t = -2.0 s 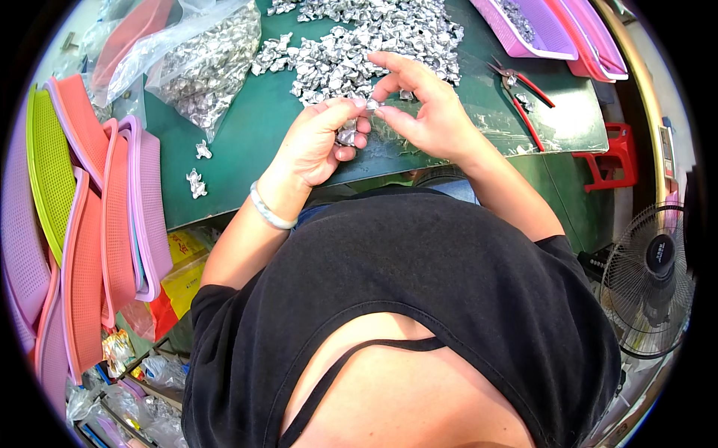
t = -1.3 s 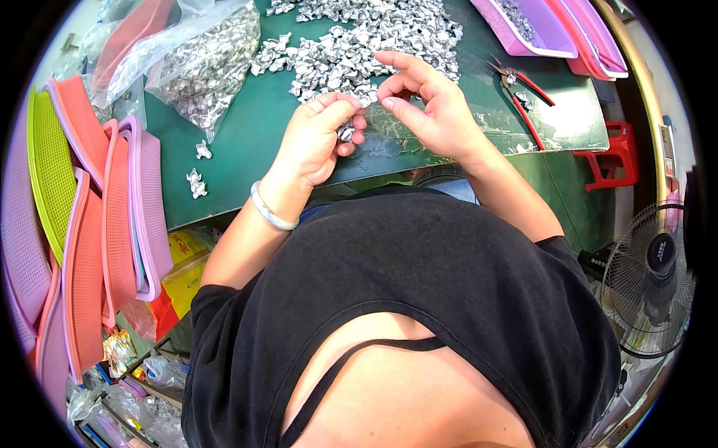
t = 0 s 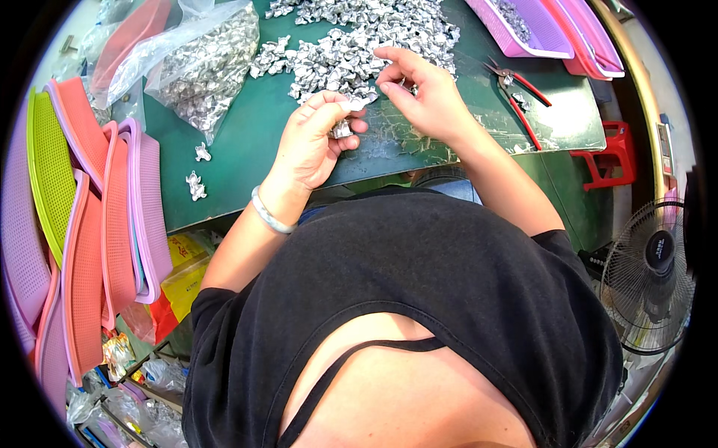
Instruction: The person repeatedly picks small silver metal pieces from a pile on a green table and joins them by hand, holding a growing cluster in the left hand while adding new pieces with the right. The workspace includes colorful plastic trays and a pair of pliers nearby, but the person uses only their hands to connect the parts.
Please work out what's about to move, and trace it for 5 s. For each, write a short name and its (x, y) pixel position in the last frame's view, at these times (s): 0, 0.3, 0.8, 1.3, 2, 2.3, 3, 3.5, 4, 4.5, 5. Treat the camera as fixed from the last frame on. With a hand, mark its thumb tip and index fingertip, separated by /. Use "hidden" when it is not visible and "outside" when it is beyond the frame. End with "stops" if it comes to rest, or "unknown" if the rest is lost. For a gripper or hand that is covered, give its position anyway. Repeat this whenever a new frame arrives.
cluster of silver metal pieces: (341, 129) (331, 121) (341, 128) (338, 130) (335, 131) (336, 131) (323, 120) (331, 130) (333, 134) (338, 135) (333, 133)
left hand: (342, 103)/(348, 105) (326, 102)/(333, 96) (347, 92)/(354, 99) (345, 93)/(356, 103) (342, 94)/(356, 106) (344, 96)/(356, 105) (314, 97)/(331, 93) (332, 96)/(340, 106) (338, 98)/(348, 109) (344, 95)/(352, 107) (336, 98)/(344, 112)
right hand: (390, 86)/(378, 56) (368, 73)/(351, 45) (367, 90)/(341, 54) (374, 90)/(363, 38) (376, 95)/(366, 55) (377, 96)/(368, 56) (381, 99)/(367, 65) (369, 94)/(365, 59) (384, 95)/(372, 56) (379, 99)/(372, 52) (366, 105)/(353, 70)

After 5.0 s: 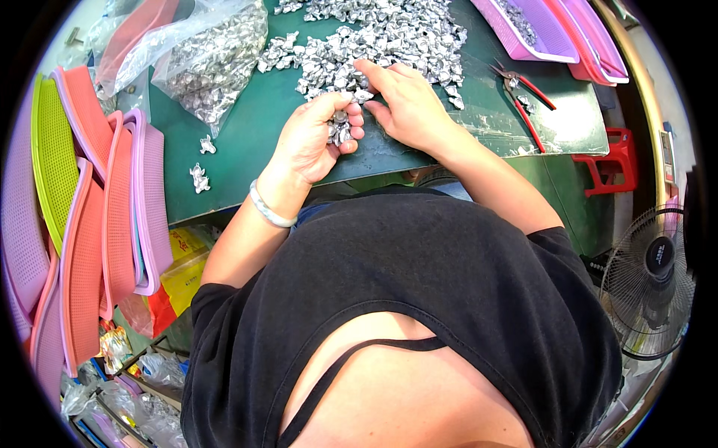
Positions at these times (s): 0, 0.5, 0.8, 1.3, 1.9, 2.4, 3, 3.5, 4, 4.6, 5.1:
cluster of silver metal pieces: (339, 129) (330, 124) (322, 123) (329, 128) (339, 132) (343, 131) (340, 131) (338, 130) (339, 130) (351, 134) (346, 130)
small silver metal piece: (361, 96) (344, 100) hidden hidden hidden hidden hidden hidden hidden hidden hidden
left hand: (343, 94)/(350, 108) (326, 93)/(333, 107) (321, 95)/(327, 96) (330, 94)/(343, 101) (345, 100)/(356, 110) (352, 99)/(359, 109) (348, 101)/(357, 109) (347, 99)/(354, 110) (346, 100)/(347, 104) (362, 98)/(365, 105) (351, 96)/(360, 106)
right hand: (372, 103)/(361, 67) (374, 99)/(356, 65) (379, 101)/(362, 68) (378, 104)/(357, 71) (381, 99)/(370, 64) (380, 104)/(369, 67) (373, 115)/(357, 76) (378, 113)/(357, 82) (382, 102)/(369, 71) (379, 91)/(373, 62) (376, 101)/(363, 67)

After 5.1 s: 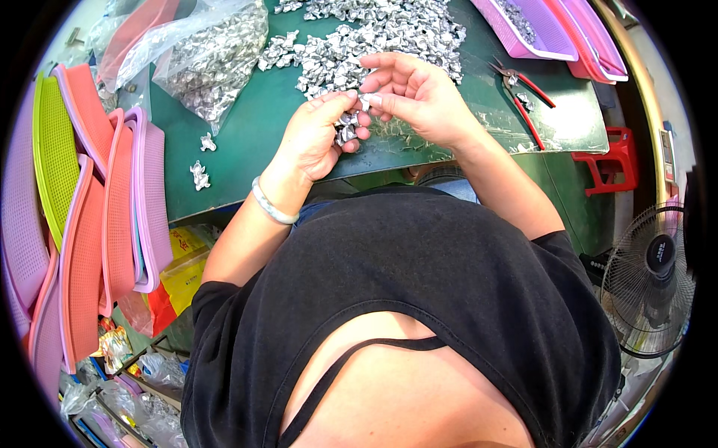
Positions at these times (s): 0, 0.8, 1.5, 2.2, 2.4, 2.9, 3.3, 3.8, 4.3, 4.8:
cluster of silver metal pieces: hidden hidden hidden hidden hidden hidden hidden (331, 91) (321, 92) (312, 108)
left hand: (350, 93)/(360, 104) (349, 95)/(361, 104) (344, 93)/(356, 99) outside outside (301, 92)/(303, 97) (317, 98)/(327, 98) (320, 91)/(331, 99) (312, 92)/(323, 100) (302, 99)/(306, 100)
right hand: (376, 98)/(362, 64) (380, 95)/(370, 62) (380, 98)/(367, 61) (407, 99)/(398, 71) (395, 95)/(384, 66) (353, 85)/(318, 66) (352, 86)/(322, 51) (350, 91)/(324, 51) (364, 106)/(339, 76) (365, 105)/(338, 80)

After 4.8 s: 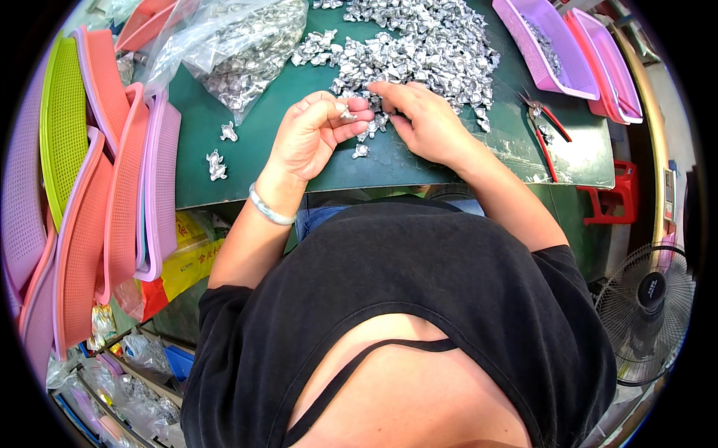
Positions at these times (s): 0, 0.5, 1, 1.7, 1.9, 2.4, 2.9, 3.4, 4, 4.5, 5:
cluster of silver metal pieces: (347, 113) (353, 129) (359, 145) (353, 140) (352, 138) (349, 138) (340, 128) (349, 139) (354, 135) (353, 139) (350, 141)
left hand: (338, 102)/(342, 104) (369, 112)/(375, 121) (375, 110)/(381, 127) unknown
right hand: (397, 117)/(375, 89) (397, 118)/(378, 77) (392, 121)/(380, 68) (394, 115)/(391, 67) (395, 114)/(392, 66) (397, 114)/(390, 68) (387, 129)/(380, 85) (389, 122)/(387, 82) (392, 117)/(385, 73) (393, 114)/(388, 67) (394, 113)/(391, 68)

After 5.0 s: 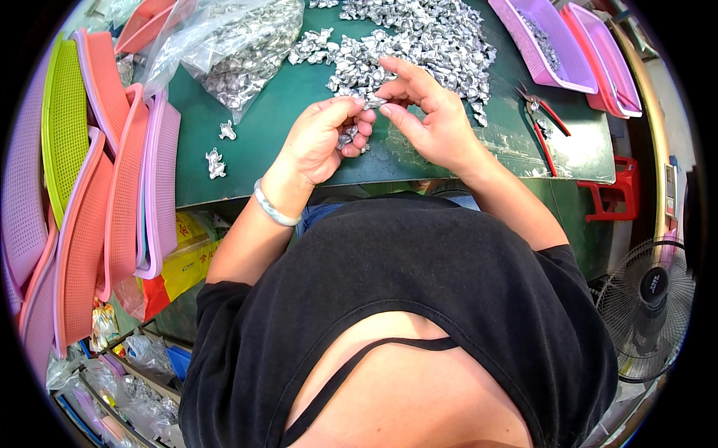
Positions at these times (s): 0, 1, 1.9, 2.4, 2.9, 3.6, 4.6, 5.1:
cluster of silver metal pieces: (347, 137) (331, 121) (342, 138) (329, 133) (325, 134) (348, 142) stops
small silver metal piece: (363, 147) (363, 147) (363, 147) (358, 147) (366, 140) (371, 116) stops
left hand: (357, 100)/(366, 116) (322, 98)/(335, 96) (354, 109)/(362, 118) (340, 102)/(349, 111) (333, 102)/(344, 111) (355, 112)/(365, 120) stops
right hand: (389, 108)/(385, 64) (384, 123)/(370, 84) (384, 116)/(370, 69) (368, 150)/(367, 120) (369, 146)/(364, 118) (377, 120)/(378, 79) stops

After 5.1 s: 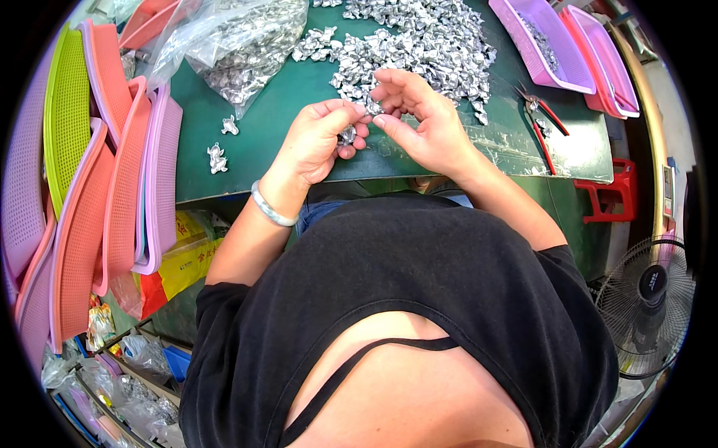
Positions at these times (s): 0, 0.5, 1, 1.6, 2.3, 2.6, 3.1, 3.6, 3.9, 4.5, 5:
cluster of silver metal pieces: (347, 136) (350, 135) (341, 136) (320, 134) (341, 138) (354, 137) (353, 140) (349, 143) (343, 141) (342, 142) (322, 126)
small silver metal piece: (374, 108) (374, 109) (403, 87) hidden hidden hidden hidden hidden hidden hidden hidden
small silver metal piece: hidden hidden hidden hidden hidden (373, 111) (373, 112) (372, 113) (369, 110) (365, 109) (330, 111)
left hand: (358, 106)/(366, 117) (359, 105)/(369, 117) (353, 107)/(362, 116) (327, 107)/(340, 111) (353, 113)/(362, 113) (366, 108)/(374, 110) (360, 106)/(372, 121) (360, 110)/(371, 126) (353, 109)/(362, 124) (349, 109)/(357, 124) (314, 103)/(323, 107)
right hand: (384, 117)/(379, 79) (387, 111)/(379, 75) (419, 86)/(418, 50) (500, 55)/(505, 28) (391, 105)/(381, 76) (381, 112)/(374, 79) (382, 116)/(372, 76) (383, 116)/(375, 77) (384, 117)/(375, 77) (386, 116)/(376, 77) (377, 124)/(368, 86)

